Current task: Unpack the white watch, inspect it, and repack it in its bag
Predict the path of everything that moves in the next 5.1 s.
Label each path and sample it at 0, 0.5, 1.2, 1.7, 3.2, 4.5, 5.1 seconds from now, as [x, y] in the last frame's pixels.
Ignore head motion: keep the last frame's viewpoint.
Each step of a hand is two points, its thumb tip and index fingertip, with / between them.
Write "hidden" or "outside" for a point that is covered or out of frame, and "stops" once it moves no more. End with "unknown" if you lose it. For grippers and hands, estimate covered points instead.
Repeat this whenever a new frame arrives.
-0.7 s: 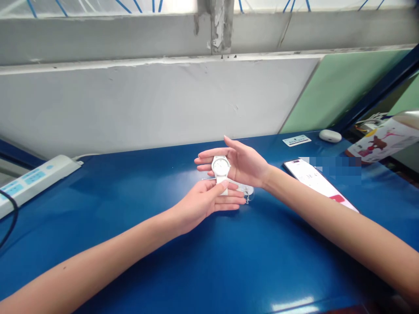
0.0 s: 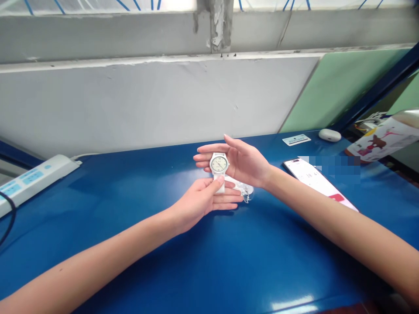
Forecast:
white wristwatch: [219, 165] [209, 148] [245, 175] [251, 181] [244, 186] hidden hidden
clear plastic bag with white card and round tag: [236, 188] [236, 188] [229, 190] stops
left hand: [227, 176]/[236, 187] [214, 162]/[218, 162] [231, 201]/[228, 175] [225, 194]/[228, 179] [227, 195]/[226, 181] [228, 199]/[225, 178] [228, 200]/[225, 177]
right hand: [221, 135]/[202, 152] [224, 131]/[212, 137] [254, 181]/[248, 173] [258, 183]/[255, 178] [256, 191]/[243, 187] [249, 188]/[242, 188] [245, 196]/[234, 189]

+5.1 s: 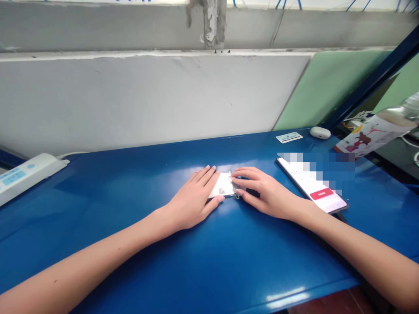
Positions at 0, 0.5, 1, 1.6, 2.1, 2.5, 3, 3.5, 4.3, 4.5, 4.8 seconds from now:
white wristwatch: hidden hidden hidden hidden [229, 169] [230, 179] [227, 183] [227, 181] [224, 178] [222, 178] [219, 178]
clear plastic bag with white card and round tag: [223, 185] [222, 185] [220, 184] [224, 181] [228, 172] [229, 184] [228, 187] [227, 187] [225, 184] [222, 184] [220, 184]
left hand: [223, 197]/[220, 174] [223, 197]/[220, 174] [225, 199]/[218, 172] [221, 193]/[220, 172] [215, 185]/[219, 171] [223, 204]/[214, 156] [226, 206]/[214, 169] [223, 211]/[218, 169] [220, 205]/[215, 167] [216, 202]/[211, 167] [214, 201]/[209, 166]
right hand: [240, 192]/[229, 186] [236, 195]/[225, 181] [231, 191]/[225, 183] [234, 177]/[223, 167] [245, 163]/[243, 165] [237, 165]/[235, 170] [236, 191]/[227, 167] [244, 210]/[232, 162] [238, 203]/[229, 162] [234, 203]/[226, 161] [230, 205]/[223, 163]

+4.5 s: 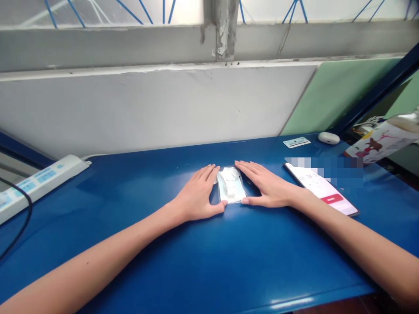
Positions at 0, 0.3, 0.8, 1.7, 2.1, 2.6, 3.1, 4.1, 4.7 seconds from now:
left hand: [225, 203]/[220, 169] [223, 202]/[218, 169] [224, 202]/[218, 169] [220, 191]/[218, 168] [225, 199]/[224, 172] [226, 200]/[220, 173] [222, 192]/[222, 175] [223, 197]/[222, 171] [225, 198]/[219, 173]
right hand: [243, 204]/[235, 165] [239, 207]/[231, 166] [239, 204]/[231, 164] [241, 187]/[236, 167] [242, 187]/[236, 175] [242, 197]/[233, 167] [244, 195]/[232, 170] [244, 177]/[237, 167] [244, 194]/[238, 168]

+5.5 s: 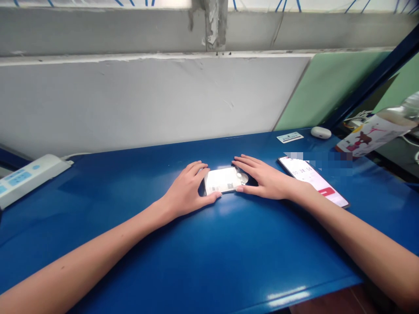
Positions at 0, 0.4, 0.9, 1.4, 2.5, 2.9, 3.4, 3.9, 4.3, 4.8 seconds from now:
right hand: [237, 192]/[233, 162] [237, 191]/[233, 162] [237, 191]/[232, 163] [237, 191]/[232, 162] [238, 191]/[233, 163] [237, 192]/[233, 164] [239, 193]/[233, 163] [238, 189]/[232, 164] [233, 187]/[227, 175] [247, 182]/[226, 174]

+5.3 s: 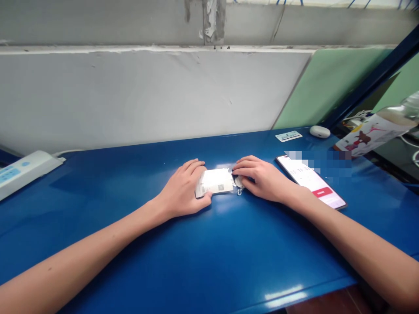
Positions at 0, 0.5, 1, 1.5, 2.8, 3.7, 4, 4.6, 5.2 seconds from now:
white wristwatch: hidden [234, 183] [232, 180] [232, 178] [238, 164] [232, 168] [228, 161] [216, 160] [213, 160]
clear plastic bag with white card and round tag: [215, 181] [214, 182] [214, 182] [214, 179] [213, 180] [197, 179] stops
left hand: [209, 193]/[208, 174] [215, 194]/[211, 172] [216, 195]/[214, 172] [216, 192]/[210, 170] [214, 192]/[210, 171] [216, 185]/[220, 163] [209, 177]/[218, 176] [223, 177]/[238, 190] [224, 180]/[234, 187]
right hand: [241, 178]/[230, 177] [234, 187]/[224, 173] [230, 188]/[223, 184] [240, 179]/[232, 176] [243, 168]/[237, 162] [238, 175]/[228, 162] [224, 166]/[224, 157] [214, 136]/[204, 157] [213, 141]/[198, 152]

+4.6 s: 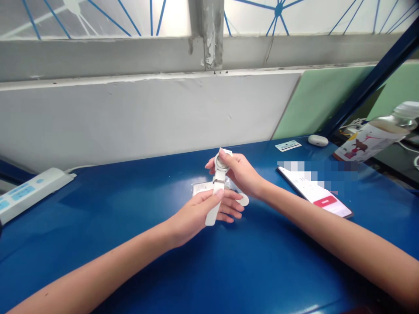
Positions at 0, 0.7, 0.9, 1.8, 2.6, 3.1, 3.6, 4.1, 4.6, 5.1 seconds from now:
white wristwatch: [221, 173] [218, 172] [218, 172] [217, 173] [215, 181] [218, 180] [218, 177] [217, 174] [225, 171] [221, 173]
left hand: [228, 189]/[243, 201] [229, 192]/[239, 198] [230, 193]/[240, 200] [227, 191]/[239, 198] [226, 187]/[235, 196] [231, 196]/[239, 208] [232, 199]/[240, 207] [227, 195]/[236, 203] [215, 185]/[233, 196] [222, 188]/[228, 185]
right hand: [218, 150]/[209, 169] [217, 155]/[204, 166] [216, 157]/[203, 165] [220, 154]/[196, 168] [209, 155]/[209, 167] [210, 161]/[195, 166] [214, 159]/[198, 157] [221, 151]/[196, 159] [225, 149]/[213, 142] [219, 143]/[215, 148]

